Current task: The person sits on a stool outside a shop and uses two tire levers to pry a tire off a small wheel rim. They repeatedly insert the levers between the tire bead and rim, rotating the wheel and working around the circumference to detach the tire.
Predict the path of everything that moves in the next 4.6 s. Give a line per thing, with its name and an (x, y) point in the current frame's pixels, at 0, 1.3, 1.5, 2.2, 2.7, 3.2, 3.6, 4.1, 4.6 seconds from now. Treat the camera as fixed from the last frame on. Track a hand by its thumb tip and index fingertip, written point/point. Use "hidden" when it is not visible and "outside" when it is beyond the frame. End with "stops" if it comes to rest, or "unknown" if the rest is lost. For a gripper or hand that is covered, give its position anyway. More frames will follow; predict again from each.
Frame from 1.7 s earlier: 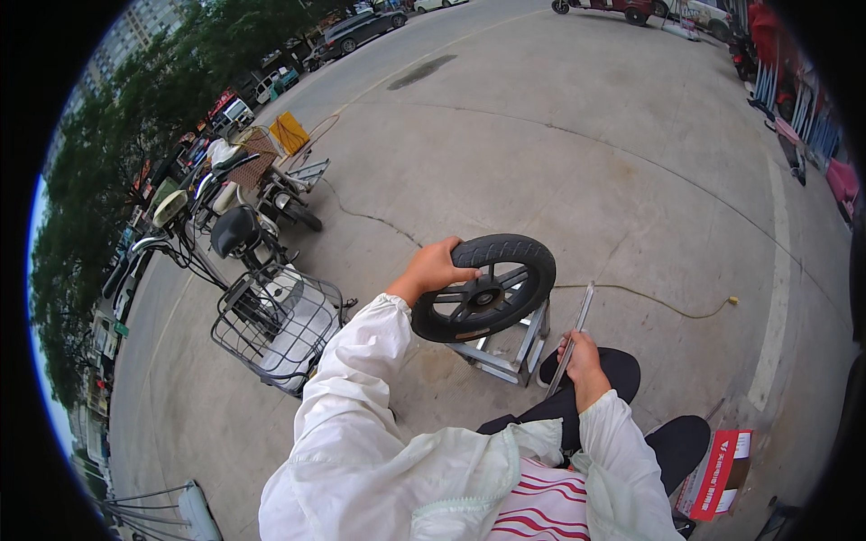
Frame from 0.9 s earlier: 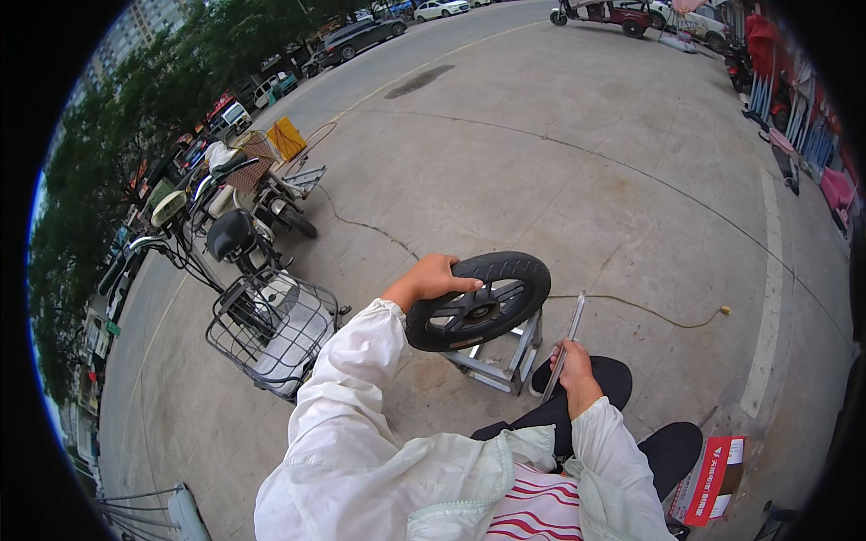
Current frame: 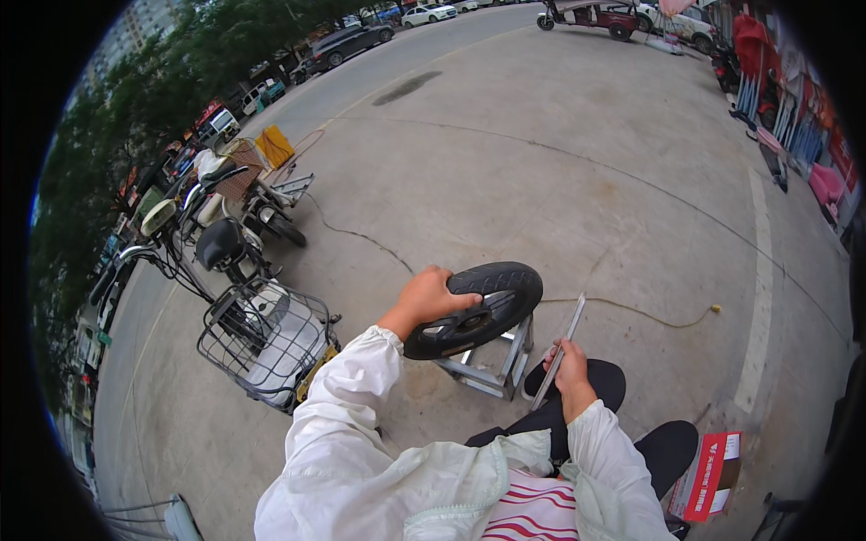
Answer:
black rubber tire: (474, 310) (478, 331) (480, 338) (478, 349) (489, 344) (492, 335) (517, 324) (504, 314) (489, 302)
black spoked wheel rim: (474, 319) (479, 310) (480, 318) (478, 332) (482, 333) (490, 317) (513, 306) (495, 301) (478, 290)
steel tire lever: (559, 352) (525, 234) (517, 248) (494, 265) (490, 274) (526, 256) (533, 245) (488, 209) (439, 196)
left hand: (475, 299)/(450, 284) (468, 313)/(468, 332) (474, 321)/(475, 340) (480, 337)/(483, 348) (487, 349)/(487, 355) (494, 318)/(489, 331) (520, 304)/(509, 319) (504, 285)/(503, 306) (482, 267)/(487, 289)
right hand: (566, 337)/(556, 342) (538, 207)/(527, 215) (522, 219)/(513, 230) (485, 241)/(483, 256) (479, 255)/(482, 270) (510, 256)/(508, 273) (525, 227)/(549, 224) (507, 215)/(512, 211) (449, 191)/(450, 189)

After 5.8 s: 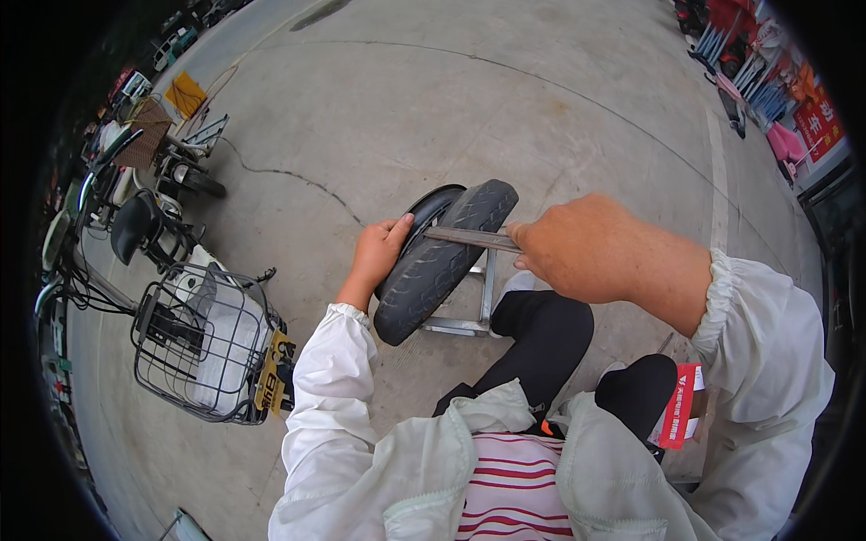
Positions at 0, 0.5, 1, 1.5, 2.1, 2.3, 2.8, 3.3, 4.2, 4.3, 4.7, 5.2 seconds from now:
black rubber tire: (447, 261) (441, 259) (435, 256) (430, 251) (436, 251) (438, 252) (418, 276) (440, 260) (447, 266) (448, 266) (439, 266) (448, 260)
black spoked wheel rim: (422, 235) (415, 232) (405, 231) (396, 227) (406, 229) (408, 229) (397, 238) (409, 233) (424, 233) (428, 232) (416, 232) (427, 227)
steel tire lever: (507, 243) (488, 280) (464, 277) (450, 261) (466, 273) (468, 269) (467, 268) (467, 267) (507, 254) (521, 251) (603, 229) (597, 311)
left hand: (410, 216)/(406, 234) (398, 212)/(399, 230) (386, 208)/(390, 224) (381, 202)/(383, 219) (380, 195)/(371, 224) (378, 197)/(370, 226) (387, 208)/(377, 232) (381, 201)/(376, 234) (425, 233)/(393, 229) (430, 232)/(397, 231) (409, 227)/(377, 230) (425, 221)/(390, 227)
right hand: (533, 262)/(534, 241) (518, 314)/(515, 283) (485, 311)/(487, 278) (474, 294)/(474, 264) (486, 303)/(487, 268) (493, 300)/(489, 271) (468, 257)/(462, 241) (482, 297)/(494, 289) (515, 274)/(525, 269) (531, 270)/(543, 266) (615, 259)/(618, 264) (589, 310)/(598, 302)

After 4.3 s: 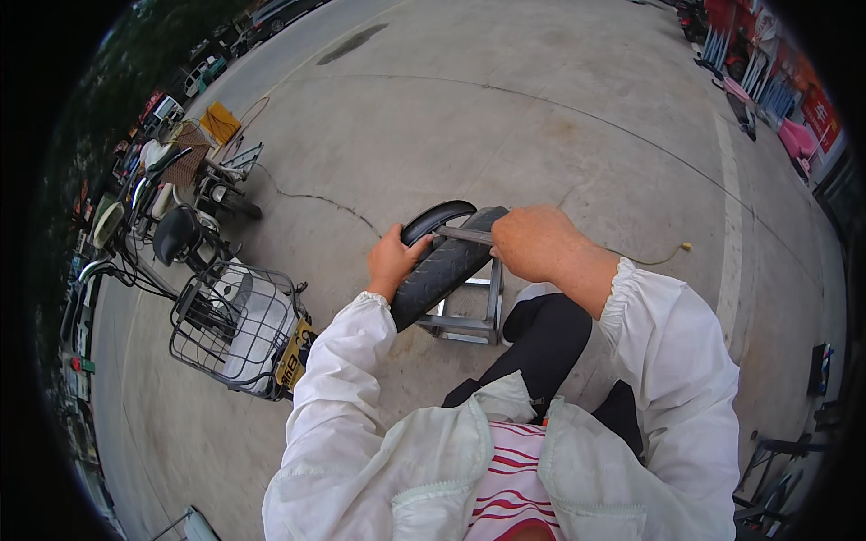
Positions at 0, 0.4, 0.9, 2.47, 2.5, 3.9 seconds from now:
black rubber tire: (448, 268) (441, 269) (448, 262) (471, 300) (472, 299) (466, 262)
black spoked wheel rim: (430, 238) (421, 239) (429, 234) (365, 231) (366, 234) (417, 257)
steel tire lever: (494, 241) (589, 227) (598, 311) hidden hidden hidden
left hand: (431, 238)/(404, 239) (413, 234)/(388, 239) (426, 229)/(398, 235) (333, 227)/(323, 235) (328, 231)/(318, 241) (400, 247)/(385, 258)
right hand: (503, 255)/(516, 253) (602, 254)/(608, 260) (589, 311)/(598, 303) (502, 338)/(533, 287) (500, 337)/(539, 287) (464, 245)/(465, 242)

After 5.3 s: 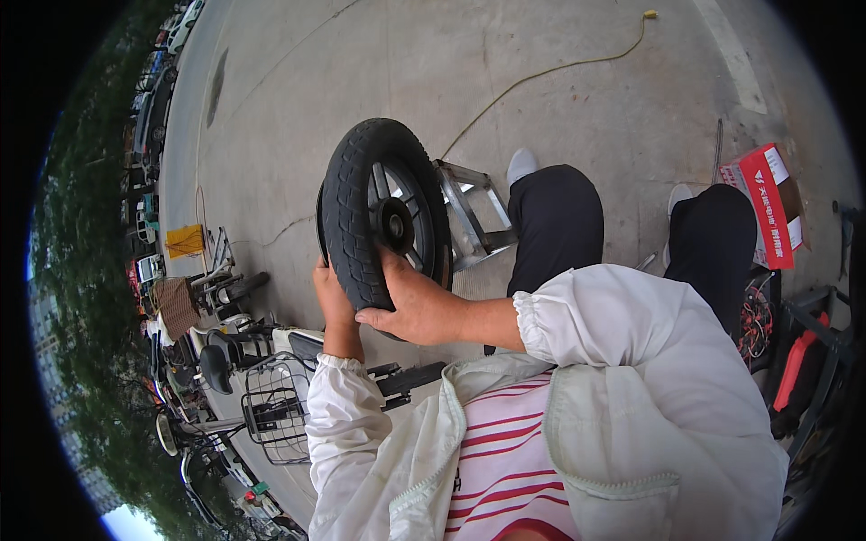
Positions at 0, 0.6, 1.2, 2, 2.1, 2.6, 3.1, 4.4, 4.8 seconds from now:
black rubber tire: (387, 223) (387, 229) (386, 231) (344, 247) (338, 273) (353, 251) (383, 225) (400, 259) (412, 286)
black spoked wheel rim: (391, 223) (394, 224) (392, 229) (348, 248) (341, 273) (356, 253) (389, 223) (370, 254) (380, 285)
steel tire lever: hidden hidden hidden (613, 297) (612, 298) (616, 290) (626, 208) (225, 337) (257, 337)
left hand: (346, 248)/(353, 246) (350, 254)/(352, 236) (392, 301)/(354, 284) (340, 343)/(306, 333) (343, 366)/(303, 357) (358, 351)/(314, 336) (384, 303)/(347, 287) (433, 316)/(368, 283) (433, 319)/(371, 287)
right hand: (362, 317)/(366, 236) (379, 316)/(373, 253) (486, 146)/(477, 149) (623, 291)/(624, 290) (617, 287)/(619, 291) (627, 269)/(631, 274) (633, 190)/(639, 192) (171, 342)/(212, 308) (252, 358)/(265, 329)

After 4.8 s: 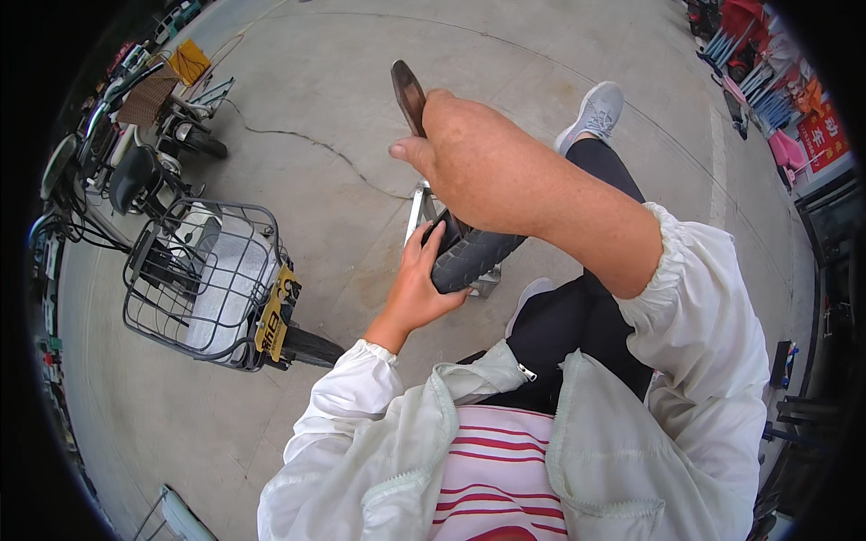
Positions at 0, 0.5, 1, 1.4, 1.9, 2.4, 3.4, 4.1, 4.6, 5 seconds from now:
black rubber tire: (476, 254) (498, 221) (486, 251) (490, 223) (474, 219) (488, 213) (478, 226) (475, 247) (476, 252) (500, 246)
black spoked wheel rim: (448, 233) (484, 192) (471, 223) (478, 204) (459, 201) hidden hidden hidden (457, 235) (476, 228)
steel tire lever: (428, 151) (375, 201) (424, 165) (486, 145) (475, 155) (472, 145) (471, 158) (474, 162) (481, 192) (583, 145)
left hand: (463, 293)/(442, 228) (468, 295)/(439, 240) (464, 306)/(437, 244) (456, 292)/(433, 233) (437, 290)/(418, 237) (454, 268)/(437, 214) (477, 259)/(440, 203) (484, 271)/(442, 211) (488, 285)/(446, 223) (472, 304)/(444, 242)
right hand: (392, 158)/(434, 156) (335, 205)/(365, 193) (402, 122)/(420, 147) (482, 100)/(481, 134) (479, 114)/(469, 152) (477, 105)/(469, 140) (464, 117)/(462, 149) (462, 117)/(471, 148) (461, 146)/(469, 188) (553, 80)/(561, 160)

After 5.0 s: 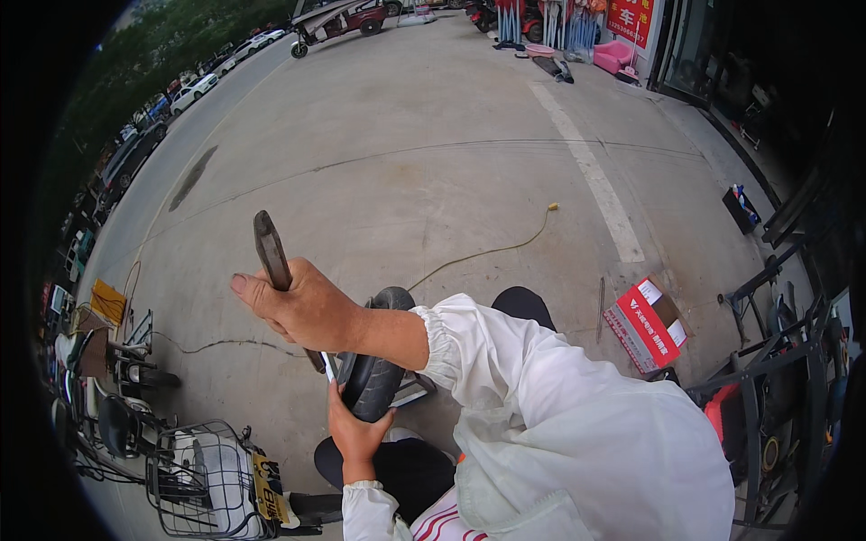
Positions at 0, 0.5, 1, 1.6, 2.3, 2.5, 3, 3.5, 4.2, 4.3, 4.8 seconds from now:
black rubber tire: (377, 358) (365, 352) (353, 338) (344, 349) (344, 342) (343, 343) (340, 361) (356, 348) (353, 366) (357, 357) (364, 361)
black spoked wheel rim: (352, 357) (350, 343) (333, 326) (326, 340) (327, 318) (327, 320) (320, 364) (335, 340) (336, 362) (339, 358) (344, 351)
steel tire lever: (294, 300) (411, 267) (336, 243) (270, 295) (279, 308) (266, 315) (241, 321) (271, 284) (259, 337) (257, 339) (316, 305)
left hand: (389, 412)/(335, 381) (367, 405)/(341, 381) (351, 385)/(326, 363) (349, 389)/(323, 359) (340, 390)/(314, 365) (344, 387)/(301, 355) (358, 389)/(316, 360) (367, 390)/(329, 357) (374, 392)/(322, 356) (373, 395)/(321, 361) (374, 395)/(332, 366)
right hand: (246, 286)/(290, 318) (377, 232)/(406, 271) (296, 220)/(335, 253) (229, 289)/(258, 301) (248, 306)/(276, 318) (231, 324)/(263, 333) (190, 310)/(223, 322) (232, 279)/(275, 294) (226, 345)/(265, 348) (220, 345)/(254, 345) (275, 279)/(297, 292)

